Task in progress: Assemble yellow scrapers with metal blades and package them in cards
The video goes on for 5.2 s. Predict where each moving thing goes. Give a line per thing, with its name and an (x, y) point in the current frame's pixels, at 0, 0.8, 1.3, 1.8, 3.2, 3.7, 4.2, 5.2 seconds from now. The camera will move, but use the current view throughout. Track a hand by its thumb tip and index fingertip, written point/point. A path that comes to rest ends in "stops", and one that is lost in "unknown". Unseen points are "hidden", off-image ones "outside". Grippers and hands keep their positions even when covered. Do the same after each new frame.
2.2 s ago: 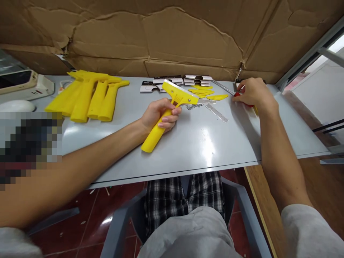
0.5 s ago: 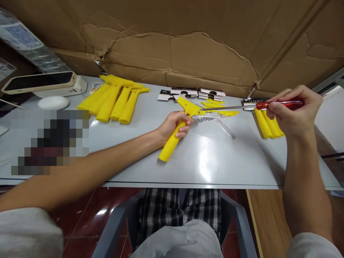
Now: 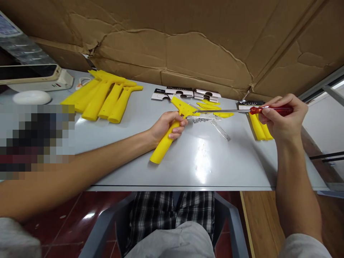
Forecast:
right hand: (259, 112)/(273, 111) (258, 111)/(271, 111) (258, 112)/(270, 111) (257, 113)/(270, 112) (251, 117)/(266, 113) unknown

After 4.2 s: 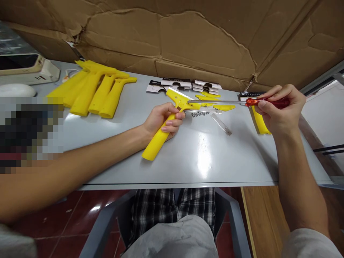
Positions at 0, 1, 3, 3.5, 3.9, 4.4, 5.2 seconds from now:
yellow scraper with metal blade: (167, 123) (167, 122) (175, 128) (168, 120) (170, 123) (173, 133) (172, 128)
left hand: (177, 112)/(172, 110) (178, 111)/(172, 109) (188, 122)/(183, 117) (182, 111)/(173, 104) (182, 115)/(173, 108) (185, 124)/(179, 118) (185, 121)/(177, 114)

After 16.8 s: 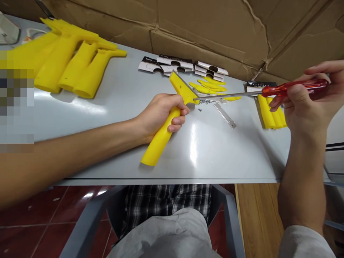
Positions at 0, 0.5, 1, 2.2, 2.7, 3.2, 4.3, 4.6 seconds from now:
right hand: (286, 95)/(302, 75) (285, 88)/(296, 79) unknown

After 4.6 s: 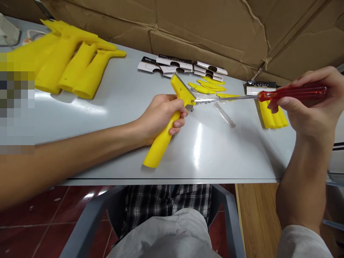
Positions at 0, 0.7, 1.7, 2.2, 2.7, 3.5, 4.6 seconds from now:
yellow scraper with metal blade: (173, 118) (172, 120) (170, 113) (169, 113) (169, 113) (171, 112) (176, 107)
red-handled screwdriver: (258, 98) (255, 100) (244, 89) (228, 100) (226, 102) (207, 95) (210, 98)
left hand: (189, 113)/(182, 104) (188, 112)/(181, 104) (182, 101)/(177, 96) (182, 101)/(177, 96) (183, 102)/(177, 97) (183, 98)/(181, 95) (193, 96)/(187, 88)

